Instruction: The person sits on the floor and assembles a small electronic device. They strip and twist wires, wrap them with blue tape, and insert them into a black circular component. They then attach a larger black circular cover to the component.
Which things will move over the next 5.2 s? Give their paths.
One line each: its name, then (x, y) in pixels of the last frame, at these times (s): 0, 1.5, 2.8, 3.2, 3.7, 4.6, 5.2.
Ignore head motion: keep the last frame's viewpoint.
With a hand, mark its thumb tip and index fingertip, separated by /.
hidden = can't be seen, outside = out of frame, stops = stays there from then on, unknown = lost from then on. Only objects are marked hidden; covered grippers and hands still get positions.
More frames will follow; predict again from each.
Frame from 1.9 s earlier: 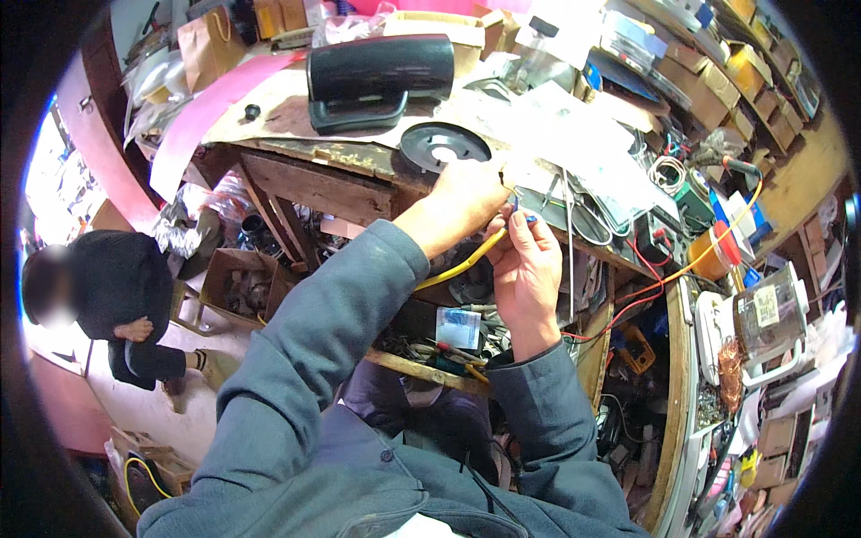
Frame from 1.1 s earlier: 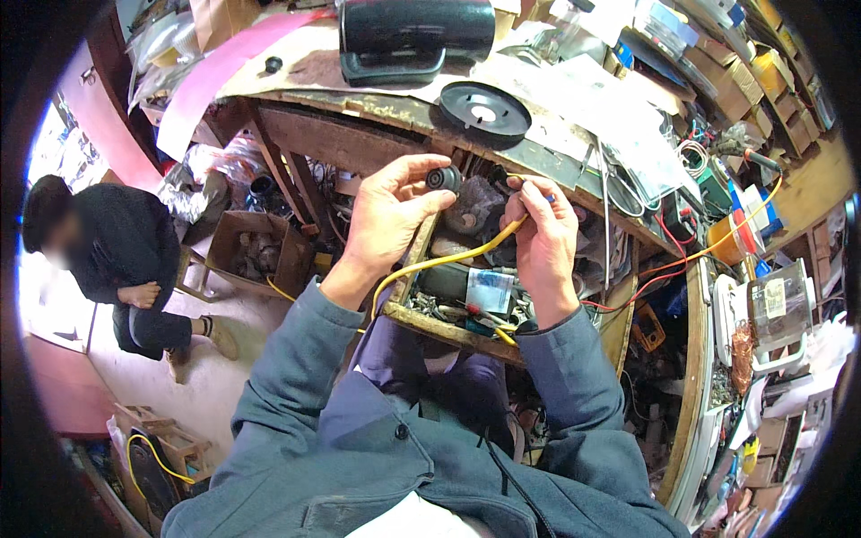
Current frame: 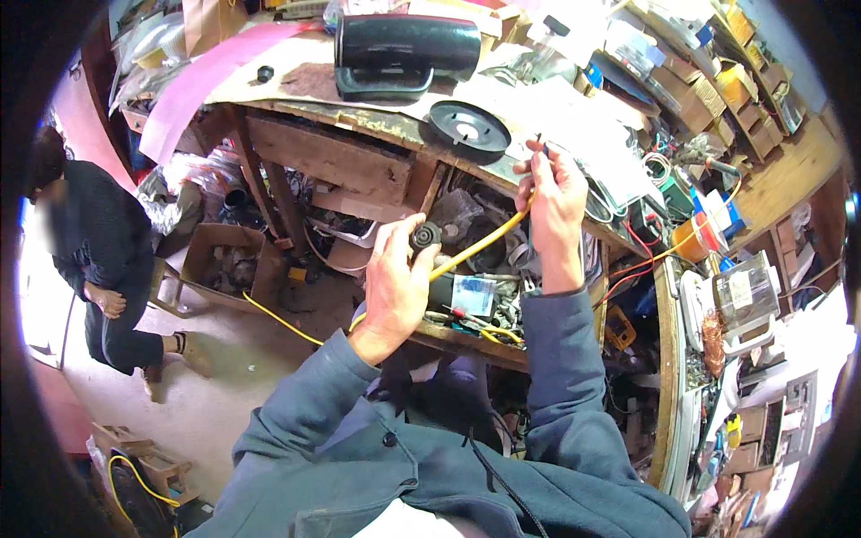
yellow power cable: (478, 246) (460, 313) (454, 323) stops
small black round connector: (425, 237) (407, 232) (420, 237) (423, 239) (424, 241) (422, 243) (417, 240)
left hand: (432, 249)/(421, 218) (415, 240)/(407, 215) (416, 242)/(417, 222) (422, 246)/(419, 223) (426, 252)/(416, 227) (423, 255)/(419, 229) (414, 249)/(410, 223)
right hand: (536, 155)/(529, 143) (453, 229)/(453, 215) (447, 232)/(452, 219) (447, 231)/(453, 220) (445, 231)/(450, 221) (443, 237)/(446, 228) (443, 238)/(442, 236)

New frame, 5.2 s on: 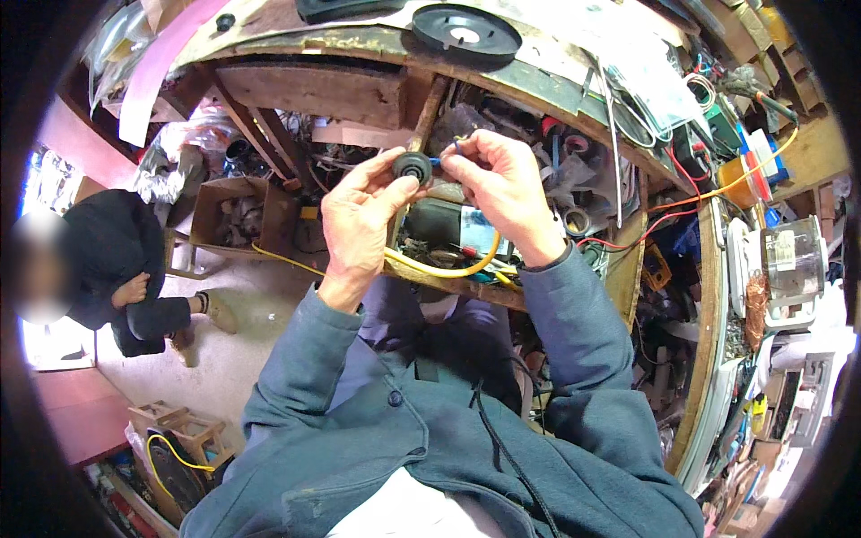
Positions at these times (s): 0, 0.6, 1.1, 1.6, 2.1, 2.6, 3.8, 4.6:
yellow power cable: (464, 272) (474, 262) (484, 281) (468, 244) (468, 236) (469, 238) (453, 234) (455, 230)
right hand: (443, 164)/(443, 162) (475, 123)/(456, 115) (460, 160)/(450, 155) (435, 172)/(445, 158) (452, 158)/(455, 143) (449, 159)/(452, 138) (444, 174)/(457, 147) (448, 171)/(461, 141)

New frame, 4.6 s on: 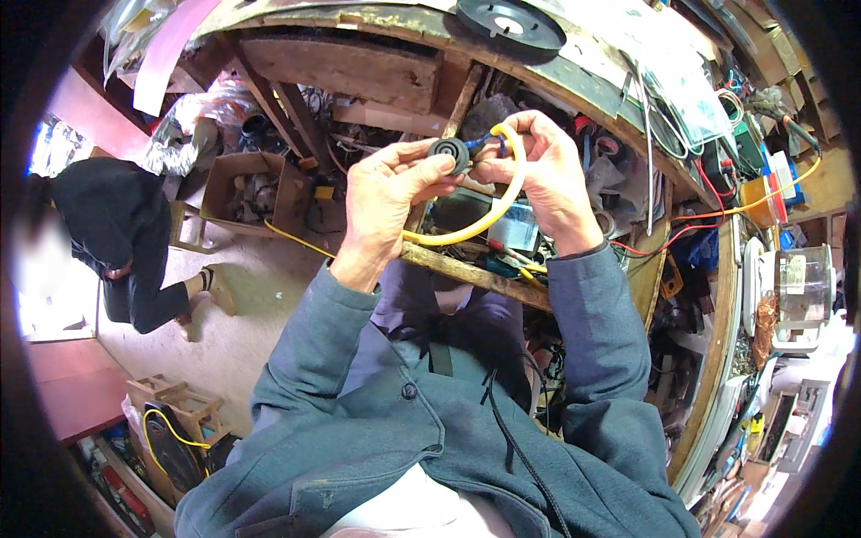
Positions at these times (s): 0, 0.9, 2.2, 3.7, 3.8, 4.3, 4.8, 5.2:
yellow power cable: (486, 222) (499, 225) (481, 209) (476, 203) (476, 203) (474, 204) (475, 204) (476, 211)
small black round connector: (449, 156) (458, 160) (498, 122) (500, 118) (500, 119) (508, 114) (493, 120) (486, 125)
black circular base cover: hidden hidden hidden (469, 120) (467, 122) (449, 121) (458, 123) (458, 128)
left hand: (444, 159)/(440, 144) (459, 170)/(455, 146) (416, 146)/(426, 135) (469, 142)/(457, 113) (467, 146)/(453, 106) (430, 131)/(437, 121) (455, 152)/(451, 123) (457, 152)/(459, 124)
right hand: (484, 161)/(499, 133) (488, 173)/(501, 146) (520, 132)/(517, 128) (522, 135)/(524, 116) (519, 137)/(523, 115) (522, 135)/(526, 107) (511, 138)/(506, 107) (503, 142)/(498, 117)

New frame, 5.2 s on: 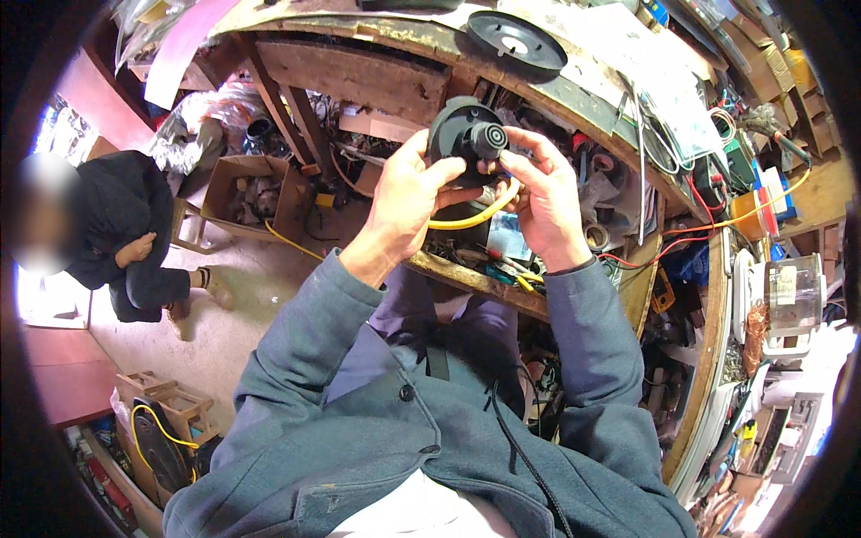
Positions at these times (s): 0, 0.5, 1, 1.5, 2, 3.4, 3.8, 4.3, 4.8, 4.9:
yellow power cable: (478, 219) (481, 223) (479, 226) (481, 232) (477, 234) (424, 275) stops
small black round connector: (490, 139) (486, 144) (486, 149) (487, 155) (473, 163) (390, 132) (386, 129) (386, 139) stops
black circular base cover: (464, 140) (464, 143) (465, 148) (467, 151) (458, 158) (372, 124) (376, 132) (373, 142) (375, 149) (374, 150)
left hand: (462, 163)/(465, 137) (470, 169)/(469, 133) (471, 176)/(469, 143) (473, 184)/(472, 154) (475, 176)/(469, 158) (389, 146)/(381, 121) (380, 134)/(375, 116) (381, 144)/(374, 121) (384, 145)/(383, 126) (380, 143)/(380, 125)
right hand: (506, 155)/(502, 132) (501, 163)/(502, 127) (485, 171)/(499, 135) (484, 171)/(494, 144) (475, 182)/(480, 150) (410, 172)/(418, 162) (411, 173)/(430, 153) (423, 179)/(426, 165) (420, 185)/(433, 173) (420, 186)/(433, 173)

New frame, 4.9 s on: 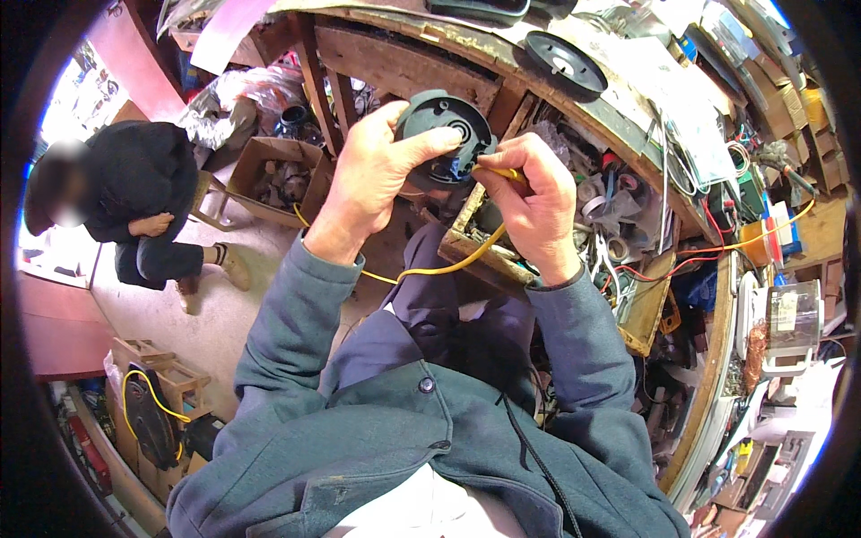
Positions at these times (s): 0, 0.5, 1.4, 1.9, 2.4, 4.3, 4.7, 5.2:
yellow power cable: (470, 258) (469, 257) (472, 258) (481, 262) (486, 263) (465, 272) (471, 270) (475, 271)
small black round connector: (455, 132) (458, 131) (465, 149) (467, 150) (467, 147) (470, 187) stops
black circular base cover: (443, 137) (443, 127) (449, 141) (450, 142) (459, 149) (458, 183) (458, 192) (455, 177)
left hand: (454, 130)/(447, 116) (458, 130)/(441, 107) (467, 148)/(453, 118) (469, 156)/(458, 128) (464, 147)/(466, 132) (459, 220)/(469, 199) (462, 227)/(471, 204) (473, 215)/(474, 197)
right hand: (476, 177)/(491, 166) (485, 175)/(497, 171) (477, 195)/(495, 192) (473, 191)/(495, 126) (475, 192)/(485, 125) (494, 227)/(495, 217) (491, 215)/(495, 204) (498, 201)/(508, 199)

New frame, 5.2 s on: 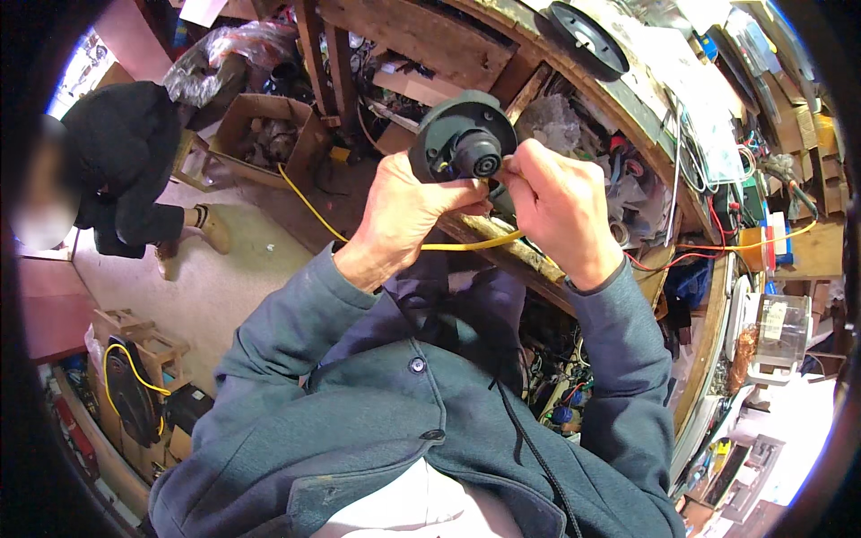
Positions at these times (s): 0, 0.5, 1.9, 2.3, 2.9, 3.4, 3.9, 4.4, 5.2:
yellow power cable: (478, 246) (483, 250) (470, 217) (479, 223) (486, 240) (479, 235) stops
small black round connector: (479, 156) (467, 148) (447, 121) (451, 144) (464, 145) (484, 138) (507, 149) (506, 153) (500, 151)
black circular base cover: (463, 141) (456, 148) (447, 111) (455, 121) (469, 135) (476, 130) (479, 137) stops
left hand: (480, 185)/(482, 165) (477, 177)/(477, 153) (453, 146)/(451, 121) (463, 165)/(457, 132) (477, 168)/(475, 152) (487, 166)/(487, 149) (488, 171)/(482, 148) (493, 174)/(486, 142) (489, 179)/(479, 144)
right hand: (509, 172)/(521, 171) (484, 160)/(503, 154) (481, 153)/(498, 159) (484, 165)/(489, 140) (492, 174)/(495, 156) (503, 167)/(534, 118) (509, 171)/(527, 139) (513, 171)/(522, 135) (505, 176)/(518, 137)

